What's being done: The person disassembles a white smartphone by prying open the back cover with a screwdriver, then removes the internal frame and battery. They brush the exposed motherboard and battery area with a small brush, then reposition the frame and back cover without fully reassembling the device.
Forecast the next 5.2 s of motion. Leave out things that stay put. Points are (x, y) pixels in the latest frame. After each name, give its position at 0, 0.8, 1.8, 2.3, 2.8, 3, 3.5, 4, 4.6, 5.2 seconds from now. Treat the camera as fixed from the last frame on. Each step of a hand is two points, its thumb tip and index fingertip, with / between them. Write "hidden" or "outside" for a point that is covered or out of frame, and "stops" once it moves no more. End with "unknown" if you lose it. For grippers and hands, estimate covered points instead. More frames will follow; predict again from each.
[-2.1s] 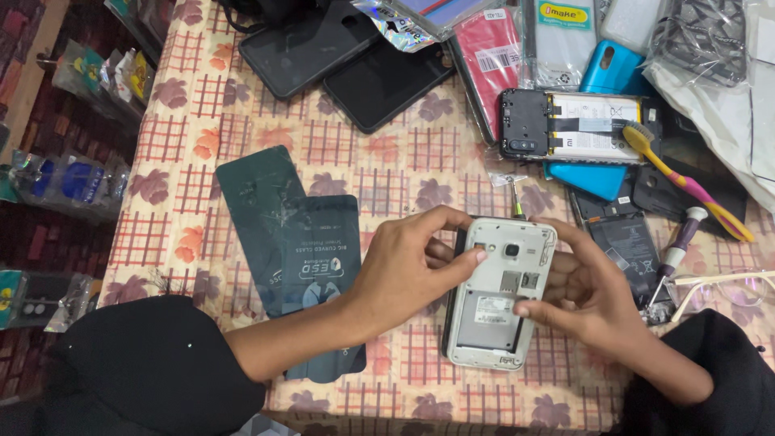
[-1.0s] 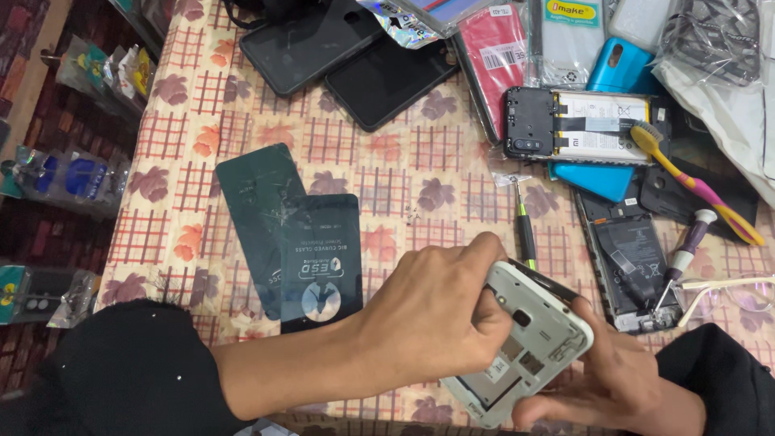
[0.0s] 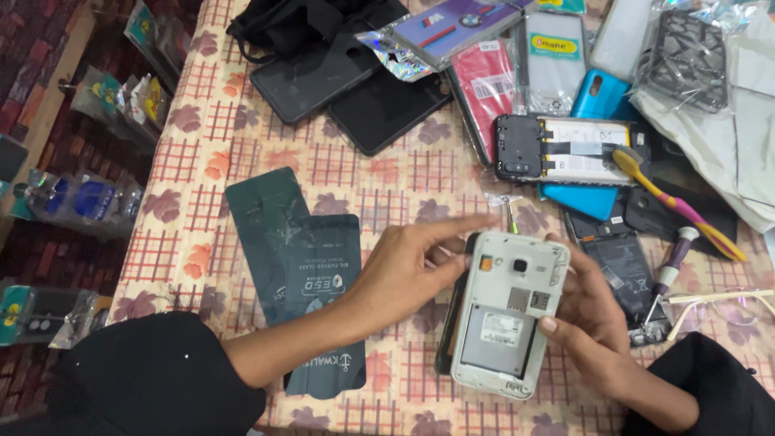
white plastic phone frame: (510, 315) (574, 319) (486, 305) (484, 309) (481, 304) (483, 306) (482, 294) (482, 299) (455, 271) (331, 147)
copper-backed phone screen: (453, 312) (496, 298) (397, 142) stops
black phone chassis with white label: (503, 327) (581, 336) (482, 317) (479, 321) (478, 317) (479, 319) (481, 305) (480, 311) (478, 287) (478, 287)
blue-green phone motherboard: hidden hidden hidden hidden hidden hidden hidden hidden (487, 256) (469, 261)
left hand: (463, 263)/(491, 225) (470, 255)/(475, 245) (474, 316)/(457, 272) (472, 316)/(453, 282) (468, 311)/(447, 284) (468, 313)/(448, 257) (463, 307)/(437, 213) (466, 307)/(448, 221) (436, 272)/(419, 180) (315, 150)/(264, 86)
right hand: (544, 322)/(553, 243) (596, 298)/(579, 228) (507, 324)/(528, 234) (482, 316)/(522, 247) (484, 314)/(523, 238) (488, 314)/(530, 247) (489, 307)/(518, 237) (489, 312)/(524, 267) (522, 275)/(533, 247) (495, 363)/(482, 312)

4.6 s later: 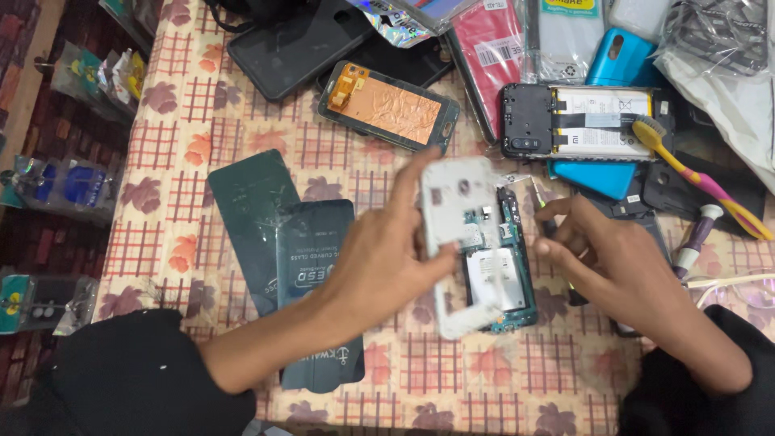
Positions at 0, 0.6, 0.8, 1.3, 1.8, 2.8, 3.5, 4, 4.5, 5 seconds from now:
white plastic phone frame: (465, 247) (329, 116) (337, 113) (355, 130) stops
blue-green phone motherboard: (499, 230) (480, 236) (477, 237) (478, 230) (478, 231) (479, 232) (478, 209) (327, 99) (327, 109) (327, 109)
yellow and pink toothbrush: (704, 182) (704, 182) (704, 182) (704, 182) (704, 182) (704, 182) (704, 182) (685, 187) (699, 177) (562, 219)
left hand: (445, 250)/(425, 151) (311, 121)/(251, 51) (324, 119)/(249, 58) (336, 113)/(298, 48) (474, 310)/(468, 246) (461, 269)/(461, 213) (462, 236)/(439, 189) (312, 119)/(284, 91) (436, 230)/(440, 213) (477, 358)/(488, 324)
right hand: (537, 249)/(550, 218) (507, 340)/(494, 289) (512, 341)/(503, 303) (506, 332)/(508, 306) (516, 324)/(501, 307) (512, 327)/(499, 313) (555, 254)/(562, 238) (661, 218)/(663, 206) (695, 194)/(693, 198) (598, 239)/(579, 209)

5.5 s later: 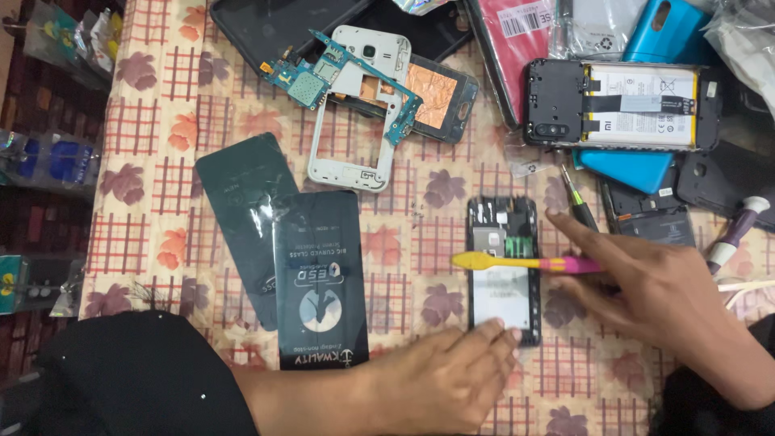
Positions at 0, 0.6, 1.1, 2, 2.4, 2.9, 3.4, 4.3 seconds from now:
black phone chassis with white label: (503, 271) (509, 285) (509, 285) (496, 256) stops
blue-green phone motherboard: (323, 81) (323, 81) (323, 81) (323, 81) (325, 77) (506, 234) (507, 238) (460, 244)
yellow and pink toothbrush: (567, 264) (560, 259) (572, 239) (578, 290) outside outside (706, 425) (717, 240)
left hand: (491, 383)/(501, 350) (487, 397)/(506, 361) (487, 395)/(504, 366) (392, 167)/(380, 131) (316, 111)/(273, 19) (497, 262)/(497, 198) (484, 257)/(491, 229) (454, 269)/(466, 254)
right hand: (558, 282)/(559, 210) (548, 293)/(535, 214) (617, 265)/(582, 236) (616, 310)/(595, 261) outside/(599, 411) (576, 424)/(591, 398) (604, 399)/(610, 365) (719, 267)/(728, 250)

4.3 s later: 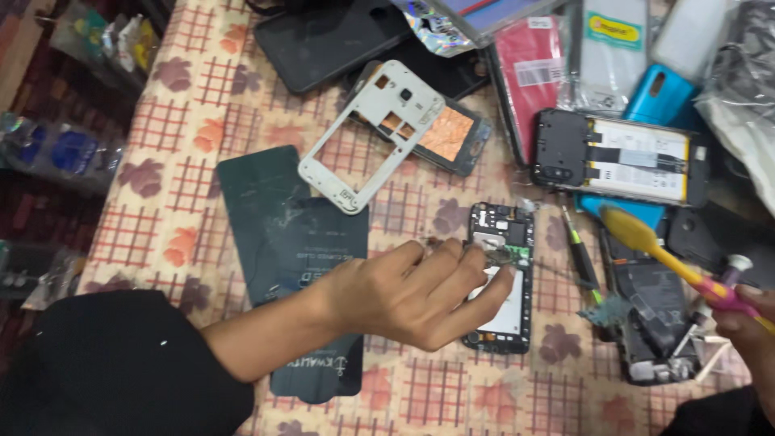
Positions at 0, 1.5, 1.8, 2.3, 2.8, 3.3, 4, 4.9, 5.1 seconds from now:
black phone chassis with white label: (501, 279) (501, 279) (503, 317) (512, 327) stops
blue-green phone motherboard: (490, 256) (511, 242) (514, 249) (517, 295) (518, 312) (525, 296) (518, 301) stops
yellow and pink toothbrush: (717, 293) (596, 371) (635, 406) (700, 423) (684, 422) (669, 414) (634, 399) (629, 394) (658, 405)
left hand: (486, 277)/(500, 263) (486, 241)/(509, 217) (489, 247)/(509, 229) (502, 296)/(520, 283) (505, 332)/(514, 316) (507, 317)/(512, 304) (494, 321)/(495, 305) (487, 346)/(486, 342) (482, 380)/(479, 363)
right hand: (716, 320)/(726, 305) (627, 370)/(620, 365) (635, 403)/(621, 379) outside/(558, 414) outside outside/(548, 415) (538, 426)/(521, 398) outside/(521, 411) outside/(547, 418)

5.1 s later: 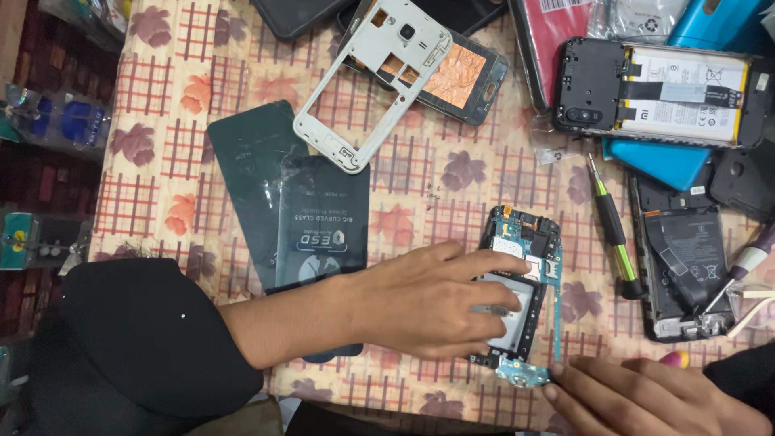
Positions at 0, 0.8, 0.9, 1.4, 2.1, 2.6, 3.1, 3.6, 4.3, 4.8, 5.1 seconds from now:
yellow and pink toothbrush: (672, 361) (594, 382) (594, 383) (592, 382) (586, 380) (570, 404) (570, 405) (597, 416) (597, 254) (600, 245) (601, 241)
left hand: (480, 347)/(477, 330) (484, 349)/(485, 331) (484, 349)/(486, 330) (481, 362)/(473, 344) (474, 366)/(460, 361) (478, 362)/(475, 343) (461, 343)/(458, 343) (483, 358)/(474, 330) (485, 319)/(476, 283) (493, 345)/(481, 284) (495, 345)/(483, 286)
right hand: (574, 403)/(552, 379) (555, 392)/(514, 367) (554, 392)/(511, 366) (551, 394)/(510, 365) (556, 394)/(514, 363) (545, 389)/(508, 367) (547, 386)/(510, 364) (548, 420)/(525, 365) (634, 278)/(607, 247) (644, 277)/(610, 231) (636, 272)/(604, 225)

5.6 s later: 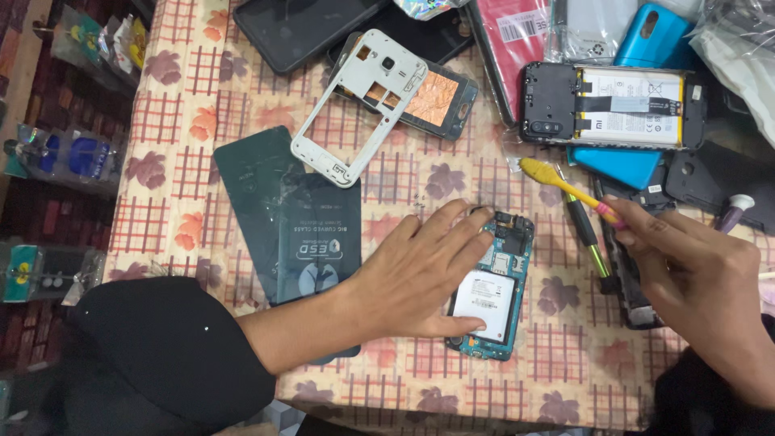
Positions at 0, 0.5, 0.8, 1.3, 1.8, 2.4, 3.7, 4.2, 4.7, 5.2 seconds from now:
yellow and pink toothbrush: (608, 214) (597, 223) (586, 282) (576, 281) (601, 280) (605, 315) (557, 283) (761, 70) (731, 154) (737, 158)
left hand: (476, 327)/(475, 234) (480, 323)/(483, 216) (469, 320)/(474, 209) (469, 319)/(476, 202) (466, 315)/(487, 254) (467, 310)/(484, 248) (449, 352)/(488, 249) (379, 161)/(358, 86) (365, 153)/(323, 76) (320, 103)/(305, 81)
right hand: (637, 234)/(620, 196) (634, 258)/(610, 209) (617, 305)/(572, 270) (634, 305)/(570, 288) (653, 296)/(621, 294) (662, 318)/(632, 315) (601, 318)/(563, 275) (704, 218)/(725, 167) (719, 177)/(746, 139) (703, 179)/(751, 131)

